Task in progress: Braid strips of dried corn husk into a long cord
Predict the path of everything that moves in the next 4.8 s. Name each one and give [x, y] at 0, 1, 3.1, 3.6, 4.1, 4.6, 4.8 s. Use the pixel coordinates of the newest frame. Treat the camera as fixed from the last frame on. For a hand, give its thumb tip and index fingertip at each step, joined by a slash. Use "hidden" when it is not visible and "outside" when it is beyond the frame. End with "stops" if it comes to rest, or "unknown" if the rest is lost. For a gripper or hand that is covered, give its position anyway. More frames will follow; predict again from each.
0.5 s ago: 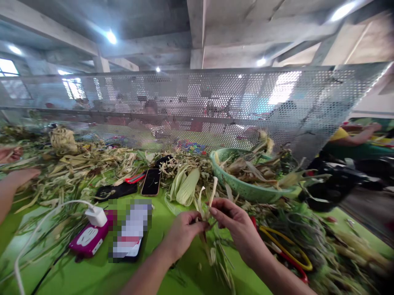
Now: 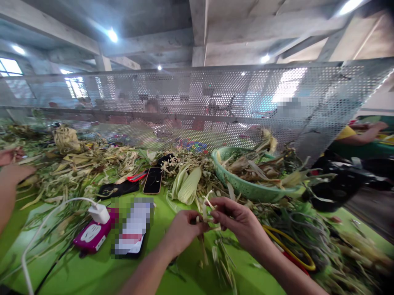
corn husk braid with loose strips: [204, 218] [202, 222] [190, 212] [193, 208] [184, 206] [197, 213] [198, 210]
right hand: [212, 212]/[208, 207] [210, 219]/[208, 219] [200, 223]/[196, 219] [202, 222]/[202, 228] [205, 245]/[204, 249] [205, 214]/[210, 220] [205, 212]/[212, 223]

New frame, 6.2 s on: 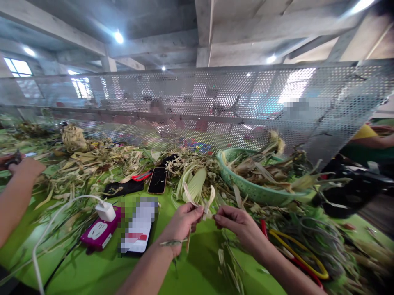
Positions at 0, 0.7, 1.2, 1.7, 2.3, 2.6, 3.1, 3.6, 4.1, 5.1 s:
corn husk braid with loose strips: [206, 213] [217, 223] [221, 231] [224, 223] [209, 212] [211, 212] [207, 207] [200, 207] [199, 205] [208, 211]
left hand: [206, 206]/[205, 213] [219, 223]/[226, 221] [228, 232]/[232, 233] [225, 225]/[231, 232] [210, 209]/[211, 211] [212, 211]/[212, 214] [208, 209]/[206, 204] [200, 200]/[201, 207] [195, 196]/[204, 205] [204, 202]/[206, 211]
right hand: [215, 213]/[218, 224] [223, 203]/[225, 210] [213, 217]/[213, 218] [223, 203]/[223, 200] [216, 211]/[219, 219] [218, 208]/[221, 214] [210, 220]/[215, 224] [206, 211]/[208, 220] [200, 212]/[203, 224] [216, 218]/[219, 227]

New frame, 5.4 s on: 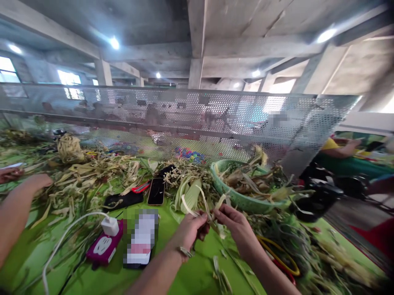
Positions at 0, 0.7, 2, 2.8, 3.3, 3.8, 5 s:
corn husk braid with loose strips: [210, 219] [213, 224] [205, 217] [202, 215] [204, 217] [206, 220] [202, 216]
left hand: [209, 213]/[209, 219] [213, 220]/[217, 227] [204, 213]/[206, 217] stops
right hand: [215, 210]/[214, 216] [213, 213]/[212, 218] [208, 218]/[207, 222] [204, 221]/[211, 231] [209, 216]/[206, 219] [212, 217]/[212, 219] [209, 215]/[202, 216]

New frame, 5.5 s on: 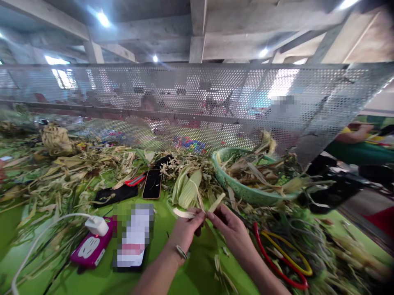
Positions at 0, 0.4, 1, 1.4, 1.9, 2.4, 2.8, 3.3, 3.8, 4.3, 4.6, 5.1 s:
corn husk braid with loose strips: [204, 214] [210, 217] [210, 222] [205, 214] [206, 215] [203, 217] [209, 221] [210, 219] [204, 222] [206, 223] [202, 215] [203, 214]
left hand: [205, 210]/[206, 218] [212, 217]/[217, 219] [217, 224]/[217, 231] [203, 208]/[207, 211] [208, 213]/[206, 215] [202, 211]/[200, 216] [213, 221]/[211, 225] [212, 218]/[210, 225] [212, 221]/[209, 219] [214, 217]/[211, 223] [200, 207]/[203, 210] [205, 211]/[205, 210]
right hand: [209, 214]/[209, 219] [216, 211]/[218, 218] [212, 213]/[212, 215] [207, 216]/[207, 217] [206, 218]/[208, 225] [204, 221]/[207, 228] [211, 214]/[210, 213] [213, 211]/[211, 214] [206, 222]/[203, 216] [212, 222]/[211, 225] [210, 213]/[210, 219] [207, 217]/[206, 224]

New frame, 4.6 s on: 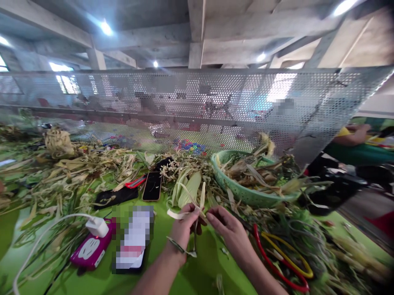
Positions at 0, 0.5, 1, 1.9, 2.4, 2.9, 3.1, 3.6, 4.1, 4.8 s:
corn husk braid with loose strips: [201, 215] [202, 213] [201, 216] [208, 218] [202, 215] [200, 222] [203, 216] [202, 216] [204, 219] [204, 224]
left hand: [199, 207]/[203, 210] [204, 211]/[204, 210] [202, 210]/[199, 211] [212, 219]/[210, 219] [203, 212]/[205, 218] unknown
right hand: [209, 213]/[209, 219] [205, 217]/[205, 223] [205, 218]/[207, 223] [209, 216]/[209, 213] [210, 215]/[216, 199] [206, 225]/[201, 221] [210, 215]/[209, 215] [207, 220]/[207, 223] [208, 215]/[208, 218] [208, 218]/[208, 223]

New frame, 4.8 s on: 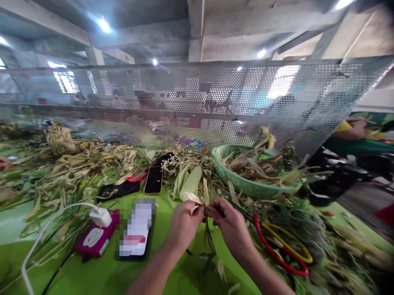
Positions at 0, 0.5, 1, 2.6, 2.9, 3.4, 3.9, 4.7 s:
corn husk braid with loose strips: [206, 213] [205, 209] [205, 213] [206, 211] [208, 210] [209, 213] [203, 215] [207, 205]
left hand: [204, 205]/[207, 214] [205, 204]/[205, 206] [204, 208]/[203, 207] [207, 214]/[206, 207] [210, 211]/[210, 208] [216, 214]/[215, 216] unknown
right hand: [209, 208]/[210, 212] [208, 205]/[209, 211] [207, 208]/[211, 214] [211, 206]/[216, 202] [216, 202]/[213, 203] [212, 204]/[215, 208] [200, 219]/[201, 221] [213, 205]/[218, 207]

